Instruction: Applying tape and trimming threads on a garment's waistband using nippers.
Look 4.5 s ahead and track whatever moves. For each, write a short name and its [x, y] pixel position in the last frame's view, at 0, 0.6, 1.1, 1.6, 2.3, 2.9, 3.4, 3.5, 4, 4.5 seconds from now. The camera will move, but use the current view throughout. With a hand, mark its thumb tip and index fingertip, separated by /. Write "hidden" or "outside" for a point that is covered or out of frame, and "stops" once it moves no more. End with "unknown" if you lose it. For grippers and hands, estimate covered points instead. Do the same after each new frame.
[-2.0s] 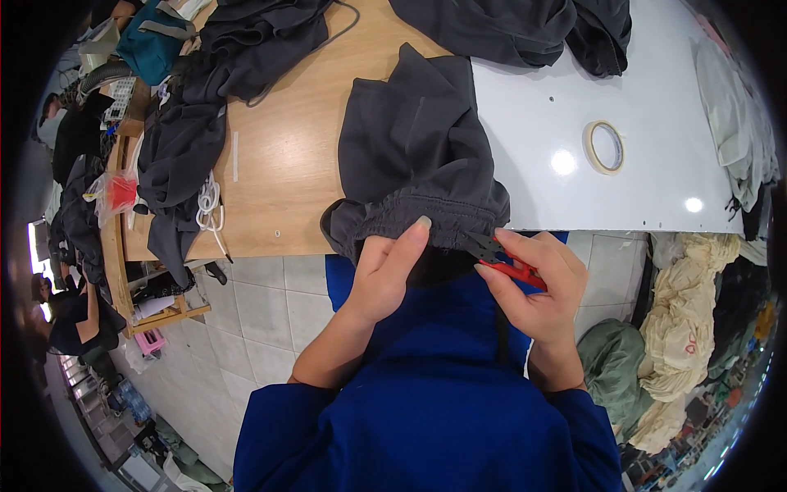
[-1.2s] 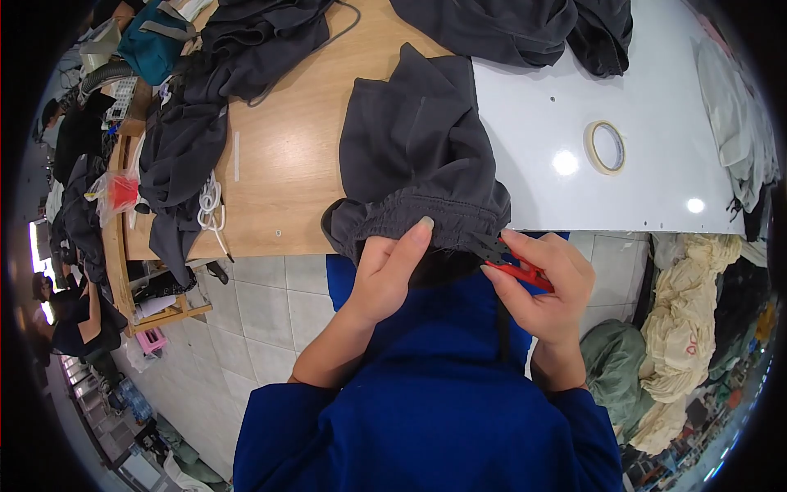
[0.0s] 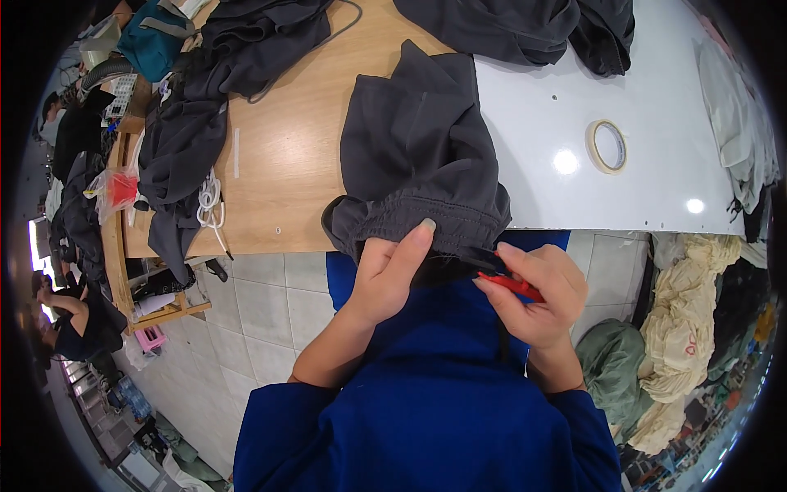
red-handled thread nippers: [503, 273] [518, 268] [506, 271] [505, 272] [508, 271] [515, 272] [510, 271] [509, 270] [508, 268] [559, 248]
left hand: [421, 228]/[446, 209] [426, 237]/[442, 213] [450, 255]/[453, 220] [453, 261]/[458, 220] [433, 244]/[456, 228] [434, 244]/[451, 224] [459, 271]/[464, 241] [459, 271]/[465, 241] [456, 275]/[464, 246] [458, 279]/[462, 235]
right hand: [484, 279]/[504, 246] [498, 272]/[518, 243] [492, 273]/[507, 250] [489, 272]/[502, 248] [486, 275]/[506, 247] [495, 277]/[517, 245] [494, 276]/[512, 245] [494, 275]/[511, 245] [487, 274]/[505, 244] [509, 265]/[555, 200]

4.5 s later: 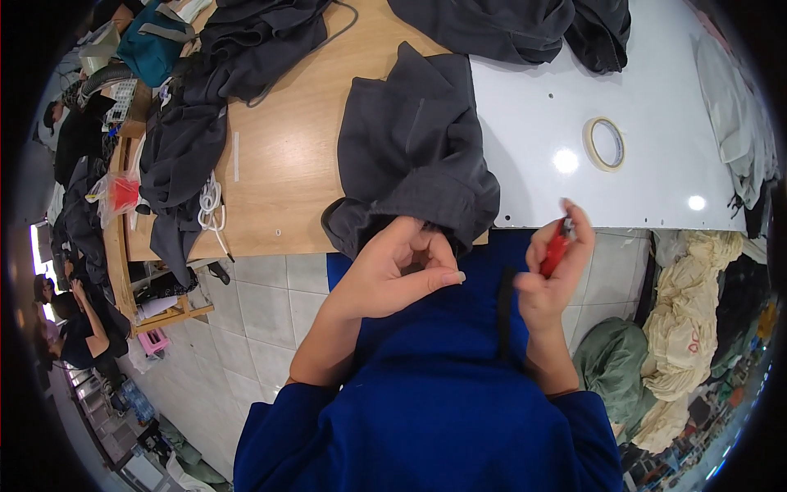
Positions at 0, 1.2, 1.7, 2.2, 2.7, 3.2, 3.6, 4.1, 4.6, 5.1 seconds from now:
dark gray garment with elastic waistband: [413, 155] [412, 150] [412, 151] [408, 159] [411, 158] [404, 147] [405, 158] [408, 159] [406, 159] [410, 179]
red-handled thread nippers: [557, 246] [493, 239] [506, 225] [526, 180] [512, 214] [512, 208] [528, 203] [554, 202] [500, 243] [547, 186]
left hand: [456, 277]/[460, 233] [403, 248]/[421, 216] [397, 211]/[404, 190] [421, 227]/[432, 210] [444, 227]/[453, 211] [442, 231]/[445, 220] [438, 225]/[446, 222] [450, 232]/[448, 224] [440, 233]/[443, 230] [430, 238]/[449, 240]
right hand: [507, 263]/[553, 197] [470, 218]/[466, 201] [479, 217]/[481, 197] [512, 179]/[502, 182] [474, 211]/[478, 203] [488, 209]/[478, 205] [530, 188]/[513, 191] [515, 196]/[508, 199] [468, 235]/[471, 230] [520, 194]/[515, 192]

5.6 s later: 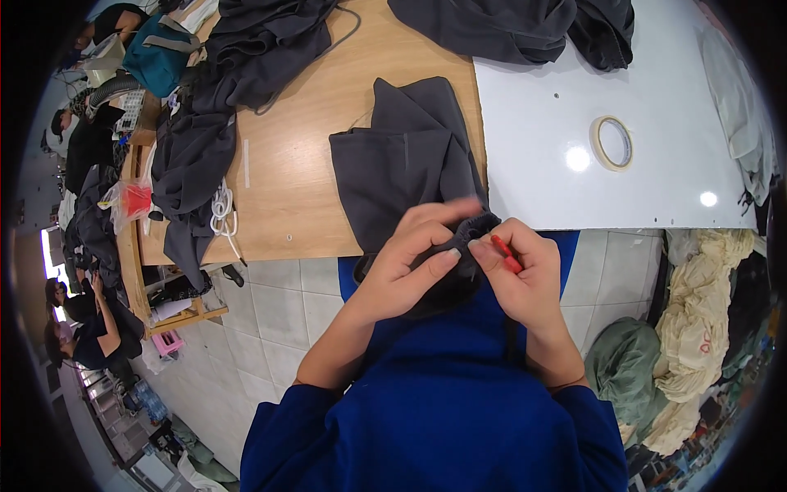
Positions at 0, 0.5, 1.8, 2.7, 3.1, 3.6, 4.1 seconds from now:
red-handled thread nippers: [505, 255] [560, 241] [491, 291] [493, 280] [491, 282] [492, 282] [480, 283]
left hand: [457, 256]/[456, 250] [428, 239]/[433, 232] [421, 254]/[440, 244] [445, 272]/[453, 268] stops
right hand: [472, 254]/[481, 246] [531, 242]/[527, 237] [475, 312]/[488, 265] [487, 295]/[485, 265] stops

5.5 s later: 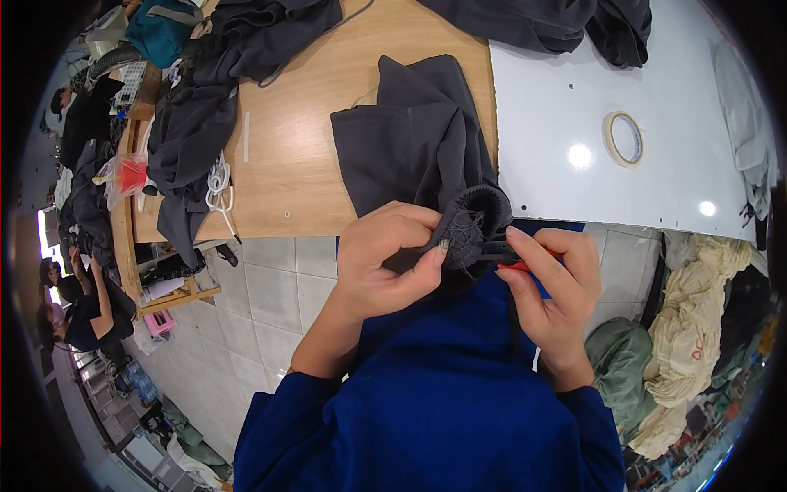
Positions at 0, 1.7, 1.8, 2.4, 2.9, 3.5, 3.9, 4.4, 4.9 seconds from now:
red-handled thread nippers: [505, 256] [518, 308] [518, 343] [504, 257] [504, 257] [505, 260] [521, 274] [526, 303] [520, 332]
left hand: [441, 251]/[426, 248] [438, 241]/[428, 238] [433, 237]/[423, 234] [442, 246]/[432, 241] [445, 247]/[435, 243] unknown
right hand: [501, 274]/[512, 234] [492, 285]/[495, 277] [506, 344]/[498, 341] [496, 273]/[497, 233] [499, 272]/[498, 232] [491, 277]/[487, 244] [472, 284]/[495, 231] [475, 279]/[496, 255] [476, 312]/[487, 291]

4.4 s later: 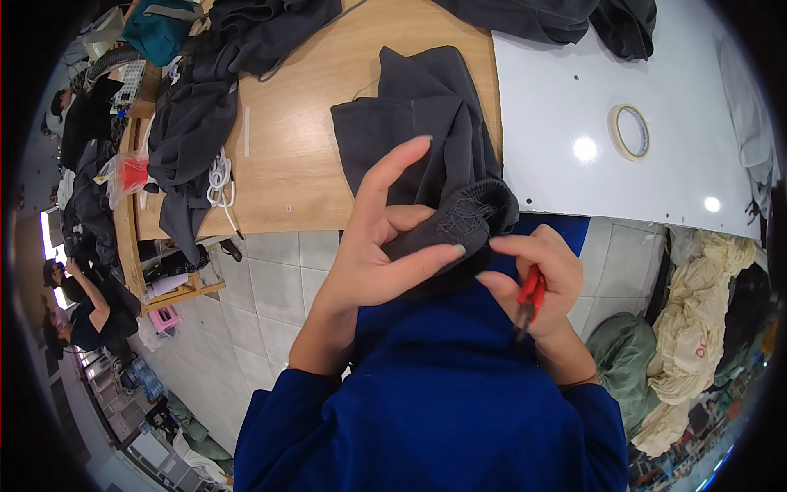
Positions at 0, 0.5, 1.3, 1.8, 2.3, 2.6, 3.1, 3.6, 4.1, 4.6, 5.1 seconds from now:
red-handled thread nippers: [530, 299] [524, 328] [510, 257] [509, 263] [524, 267] [518, 255] [501, 267] [494, 260] [510, 278] [524, 248] [502, 264]
left hand: [448, 240]/[417, 151] [444, 247]/[395, 130] [439, 260]/[397, 130] [439, 260]/[417, 136] [440, 263]/[407, 129] [444, 259]/[396, 124] [441, 244]/[351, 119] [445, 250]/[360, 120] [457, 259]/[405, 128] [476, 262]/[481, 251] [450, 197]/[459, 209]
right hand: [478, 274]/[499, 249] [479, 307]/[490, 286] [503, 275]/[505, 236] [498, 283]/[496, 249] [479, 298]/[503, 227] [487, 282]/[514, 224] [494, 274]/[509, 247] [494, 268]/[506, 243] [484, 270]/[499, 233] [500, 217]/[505, 213] [485, 246]/[470, 227]

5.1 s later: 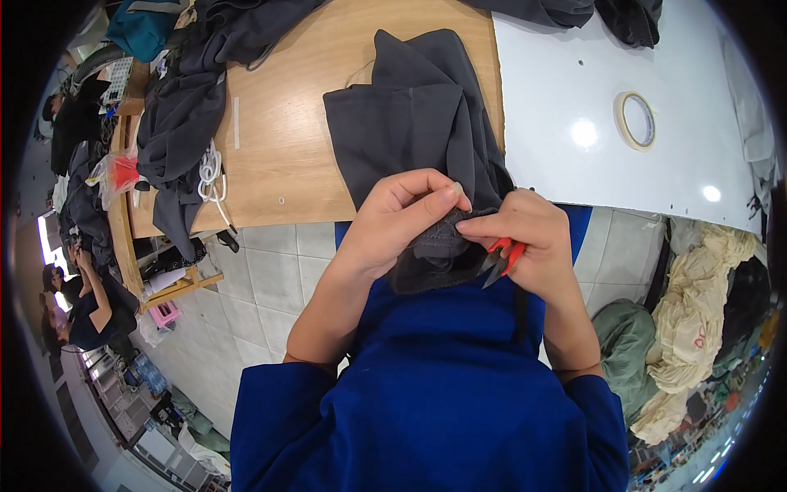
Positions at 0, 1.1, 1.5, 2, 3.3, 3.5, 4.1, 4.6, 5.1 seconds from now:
red-handled thread nippers: [503, 257] [505, 216] [528, 251] [508, 267] [511, 254] [503, 249] [505, 245] [496, 242] [495, 248]
left hand: [448, 188]/[458, 201] [473, 241]/[483, 239] [451, 219]/[461, 222] [459, 218]/[465, 216] [459, 206]/[472, 203] [457, 203]/[471, 200] [449, 204]/[466, 200] [437, 192]/[452, 192] [439, 184]/[453, 187]
right hand: [485, 239]/[470, 220] [480, 205]/[479, 188] [523, 261]/[522, 222] [497, 293]/[507, 249] [492, 282]/[513, 229] [483, 265]/[502, 221] [494, 262]/[507, 224] [492, 260]/[504, 219] [490, 267]/[495, 230]

